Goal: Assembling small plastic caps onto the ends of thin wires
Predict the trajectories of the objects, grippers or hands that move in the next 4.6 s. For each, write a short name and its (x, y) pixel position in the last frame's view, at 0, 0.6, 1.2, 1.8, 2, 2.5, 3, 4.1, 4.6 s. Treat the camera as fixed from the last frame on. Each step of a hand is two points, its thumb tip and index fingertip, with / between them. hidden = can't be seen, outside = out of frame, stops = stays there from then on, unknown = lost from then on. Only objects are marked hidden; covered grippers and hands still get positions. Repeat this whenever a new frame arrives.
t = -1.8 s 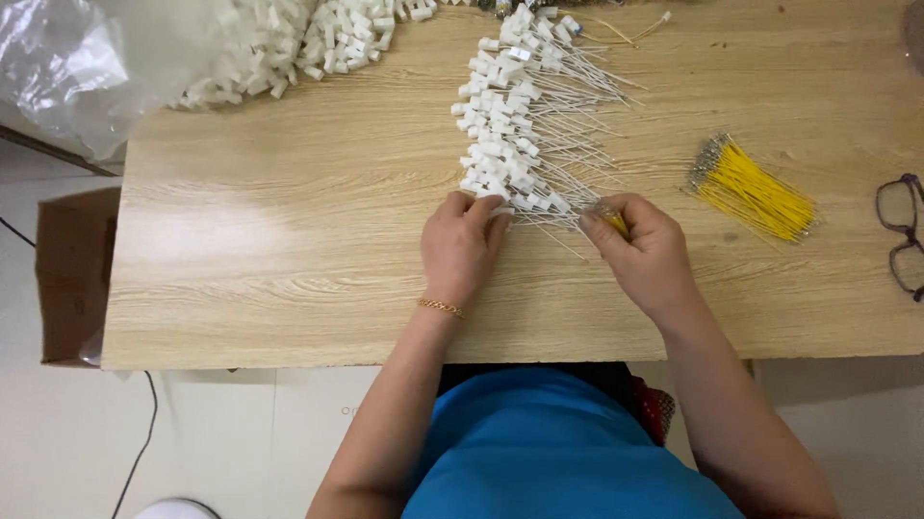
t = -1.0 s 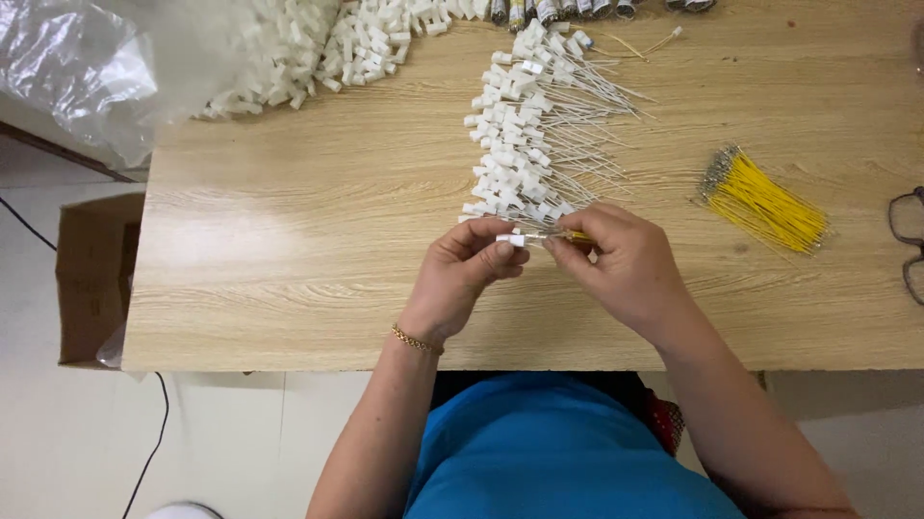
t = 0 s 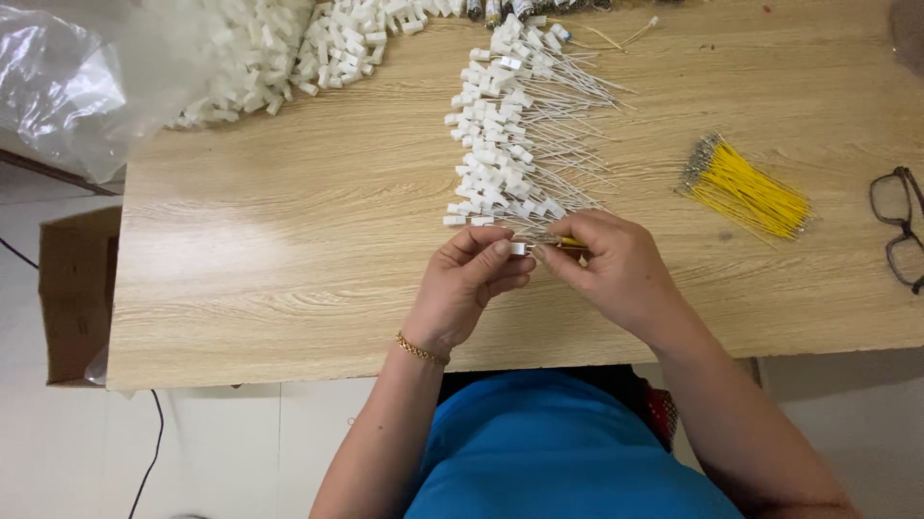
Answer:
small bunch of yellow wires: (569, 244) (550, 259) (643, 200) (592, 234) (581, 236) (566, 253) (555, 256) (530, 264) (526, 272)
white plastic cap with wire: (517, 248) (518, 263) (484, 278) hidden hidden hidden hidden hidden hidden
white plastic cap with wire: hidden (495, 229) (495, 229) (488, 232) (486, 233) (506, 253) (511, 258) (509, 268) (505, 283)
left hand: (505, 244)/(508, 235) (508, 257)/(509, 252) (484, 280)/(483, 271) (489, 240)/(490, 228) (486, 242)/(486, 225) (506, 255)/(511, 232) (511, 258)/(515, 241) (495, 267)/(504, 257) (497, 281)/(504, 272)
right hand: (542, 249)/(543, 236) (537, 264)/(540, 259) (627, 199)/(614, 204) (570, 246)/(571, 241) (561, 234)/(554, 232) (544, 260)/(543, 254) (533, 263)/(541, 262) (524, 270)/(528, 268) (523, 281)/(525, 283)

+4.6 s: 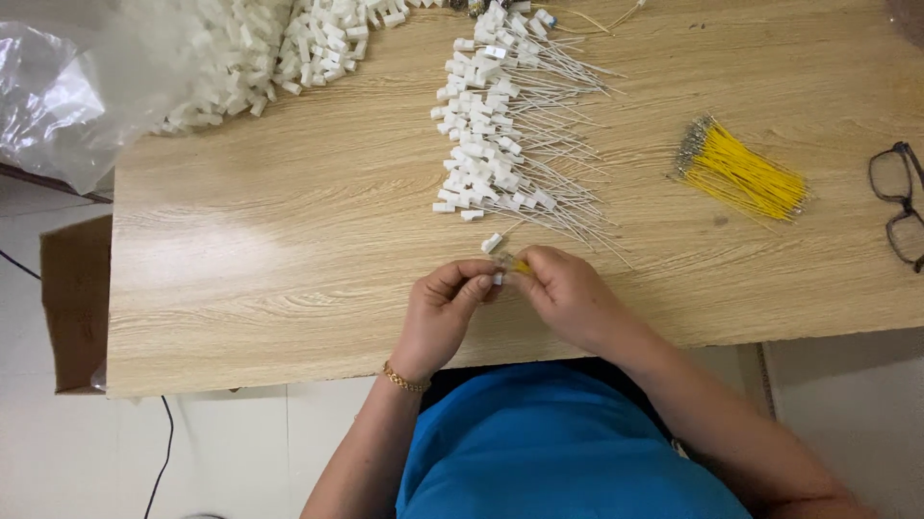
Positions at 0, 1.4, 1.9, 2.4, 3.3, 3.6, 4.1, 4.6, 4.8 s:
small bunch of yellow wires: (518, 265) (628, 201) (620, 207) (624, 215) (561, 219) (564, 214) (561, 217) stops
left hand: (489, 276)/(497, 266) (537, 205)/(541, 191) (540, 191)/(540, 190) (549, 206)/(549, 193) (512, 221)/(516, 213) (507, 222)/(511, 217) (502, 220)/(506, 212) (494, 228)/(496, 210) (501, 233)/(503, 216)
right hand: (515, 275)/(518, 277) (612, 198)/(610, 222) (606, 206)/(600, 218) (601, 221)/(604, 218) (539, 225)/(538, 230) (531, 230)/(536, 229) (535, 228)/(542, 226) (533, 231)/(545, 235) (528, 235)/(542, 237)

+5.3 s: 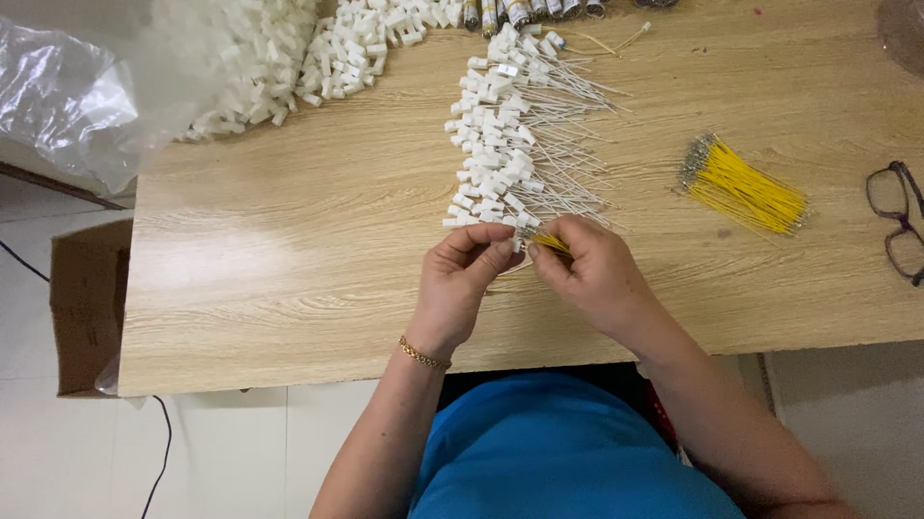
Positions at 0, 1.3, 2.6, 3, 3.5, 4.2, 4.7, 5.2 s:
small bunch of yellow wires: (549, 241) (647, 196) (549, 218) (547, 221) (556, 224) (533, 249) (530, 254) (515, 271)
white plastic cap with wire: hidden hidden (495, 227) (500, 225) (525, 235) (516, 263) (504, 265) (496, 284)
left hand: (511, 244)/(509, 232) (521, 145)/(538, 135) (480, 230)/(488, 215) (485, 221)/(498, 211) (512, 232)/(519, 221) (504, 259)/(509, 253) (491, 263)/(496, 256) (485, 284)/(487, 275)
right hand: (534, 247)/(541, 244) (625, 203)/(627, 218) (538, 234)/(540, 233) (536, 235)/(540, 238) (544, 235)/(551, 242) (532, 261)/(535, 257) (522, 264)/(521, 267) (512, 276)/(512, 284)

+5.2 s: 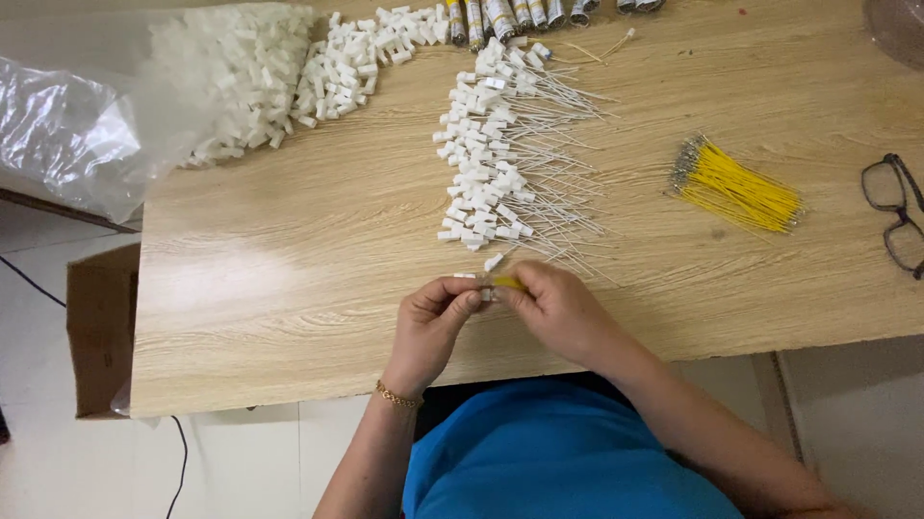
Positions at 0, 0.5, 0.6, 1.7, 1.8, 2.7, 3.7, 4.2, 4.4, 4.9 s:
small bunch of yellow wires: (505, 281) (654, 183) (645, 188) (572, 218) (561, 222) (530, 251) (525, 259) (514, 272) (515, 264) (614, 178)
white plastic cap with wire: hidden hidden hidden (504, 218) (497, 230) (496, 255) (495, 261) (488, 273) (487, 273) hidden
left hand: (478, 294)/(481, 285) (473, 270)/(473, 259) (477, 257)/(481, 246) (501, 227)/(501, 207) (495, 240)/(495, 221) (496, 252)/(495, 237) (492, 259)/(494, 242) (489, 271)/(492, 259) (490, 275)/(489, 264) (471, 204)/(477, 186)
right hand: (502, 286)/(503, 293) (649, 188)/(633, 200) (634, 195)/(623, 207) (535, 228)/(548, 229) (532, 230)/(541, 231) (511, 257)/(505, 250) (510, 267)/(513, 262) (505, 281)/(507, 271) (512, 270)/(511, 268) (611, 189)/(605, 200)

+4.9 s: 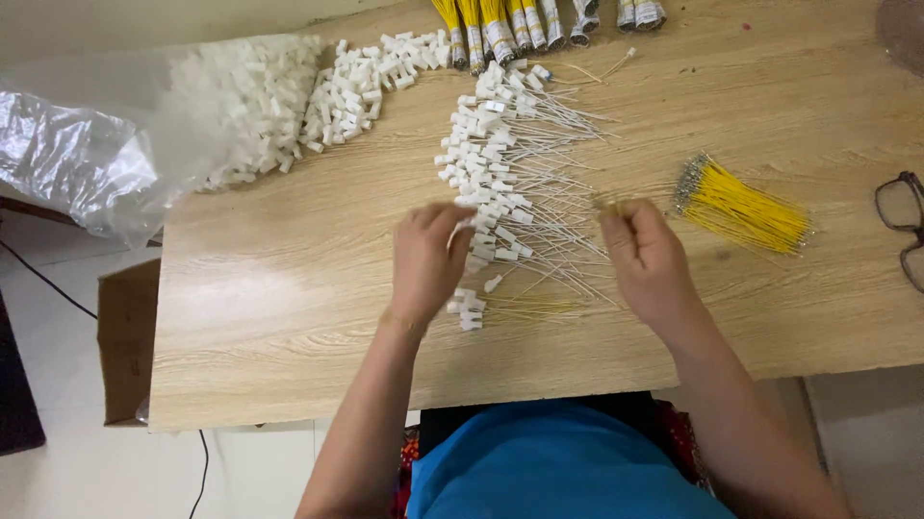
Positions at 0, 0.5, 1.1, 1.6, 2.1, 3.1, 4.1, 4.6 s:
small bunch of yellow wires: (612, 206) (600, 228) (551, 250) (536, 262) (534, 267) (529, 270) (617, 231) (518, 299)
white plastic cap with wire: hidden hidden (511, 258) (499, 269) (492, 267) (495, 278) hidden hidden
left hand: (473, 230)/(478, 212) (484, 203)/(490, 199) (504, 258)/(506, 238) (494, 269)/(497, 260) (474, 264)/(476, 244) (486, 274)/(492, 263) (476, 276)/(480, 271) (446, 305)/(442, 273)
right hand: (608, 217)/(604, 227) (583, 237)/(583, 234) (529, 254)/(530, 248) (509, 269)/(514, 269) (507, 274)/(513, 269) (512, 281)/(518, 273) (595, 232)/(578, 238) (506, 334)/(511, 289)

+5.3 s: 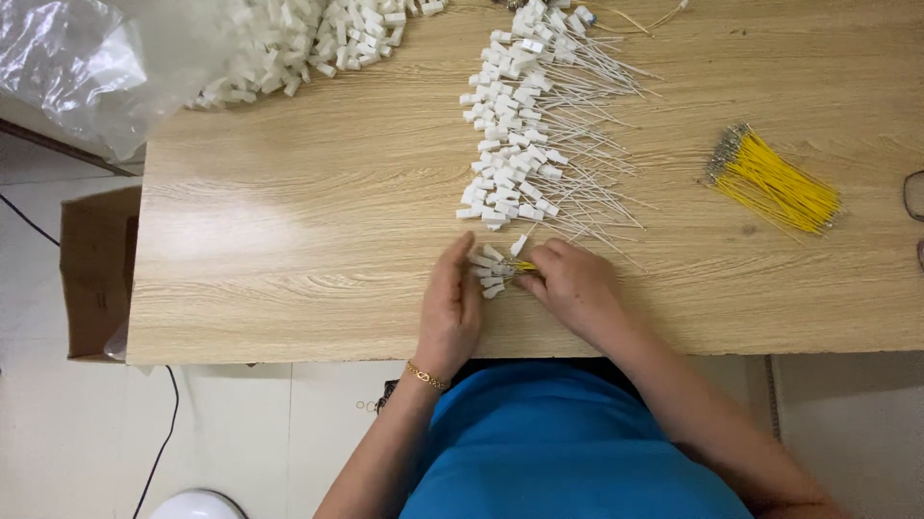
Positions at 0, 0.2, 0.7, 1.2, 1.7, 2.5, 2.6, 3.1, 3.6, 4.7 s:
small bunch of yellow wires: (524, 265) (529, 265) (607, 241) (620, 224) (627, 216) (604, 233) (600, 230) (589, 236) (596, 232) (623, 236)
bunch of capped yellow and white wires: (498, 271) (504, 275) (458, 295) (257, 212) (252, 218) stops
left hand: (468, 275)/(471, 233) (518, 295)/(504, 244) (442, 296)/(448, 296) (250, 228)/(234, 218) (500, 229)/(503, 211) (531, 214)/(534, 216) (527, 214)/(532, 215) (556, 238)/(558, 218) (557, 234)/(559, 230) (525, 222)/(527, 214)
right hand: (519, 287)/(527, 267) (527, 283)/(531, 261) (593, 255)/(593, 239) (618, 233)/(614, 230) (629, 226)/(619, 229) (583, 237)/(583, 240) (579, 235)/(580, 238) (572, 241)/(572, 245) (574, 238)/(577, 244) (591, 238)/(596, 237)

